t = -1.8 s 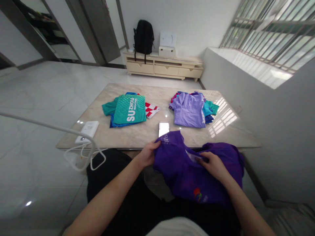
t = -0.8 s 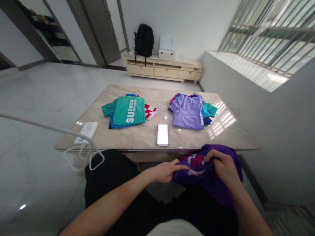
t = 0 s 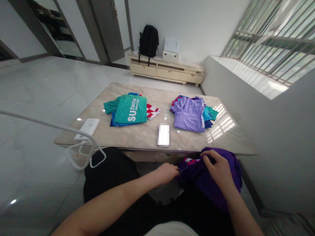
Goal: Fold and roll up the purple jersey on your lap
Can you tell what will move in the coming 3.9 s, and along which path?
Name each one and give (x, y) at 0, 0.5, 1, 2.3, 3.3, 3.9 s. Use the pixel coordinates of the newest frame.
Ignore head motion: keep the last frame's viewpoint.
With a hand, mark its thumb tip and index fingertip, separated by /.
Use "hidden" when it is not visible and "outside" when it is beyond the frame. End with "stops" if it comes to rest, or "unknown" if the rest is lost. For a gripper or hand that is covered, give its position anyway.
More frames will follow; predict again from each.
dark purple jersey: (207, 177) (207, 178) (205, 178) (172, 177) (179, 188) (178, 216)
left hand: (174, 177)/(177, 178) (177, 179)/(175, 177) (170, 166)/(173, 168) (133, 167)/(140, 160) (143, 178)/(153, 184) (180, 189)/(184, 196)
right hand: (204, 155)/(201, 155) (205, 156)/(206, 156) (208, 161)/(208, 161) (204, 167)/(201, 163) (214, 177)/(210, 181) (186, 190)/(186, 198)

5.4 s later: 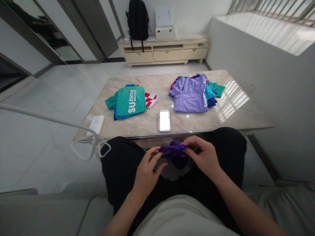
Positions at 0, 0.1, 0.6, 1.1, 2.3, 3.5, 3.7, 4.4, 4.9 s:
dark purple jersey: (176, 154) (175, 153) (175, 159) (176, 158) (177, 159) (176, 155) (175, 155) (175, 157) (172, 160)
left hand: (164, 161)/(164, 153) (164, 161)/(164, 152) (162, 160)/(163, 154) (162, 163)/(166, 164) (168, 174)/(171, 173) (162, 159)/(164, 157) (162, 160)/(164, 159) (162, 162)/(162, 164) (157, 161)/(161, 164)
right hand: (184, 147)/(184, 146) (184, 147)/(184, 146) (185, 150)/(184, 149) (184, 149)/(184, 148) (184, 147)/(185, 145) (189, 147)/(188, 147) (188, 148)/(187, 149) (186, 150)/(185, 150) (181, 155)/(180, 155)

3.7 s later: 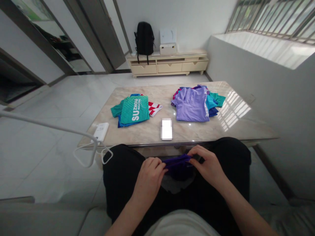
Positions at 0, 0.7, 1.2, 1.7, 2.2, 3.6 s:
left hand: (164, 170)/(166, 168) (164, 172)/(164, 174) (159, 171)/(163, 174) (165, 172)/(166, 170) (163, 169)/(164, 169) (161, 162)/(162, 163)
right hand: (190, 158)/(189, 158) (188, 160)/(188, 160) (184, 165)/(182, 165) (186, 158)/(186, 157) (188, 156)/(190, 155) (193, 161)/(190, 160)

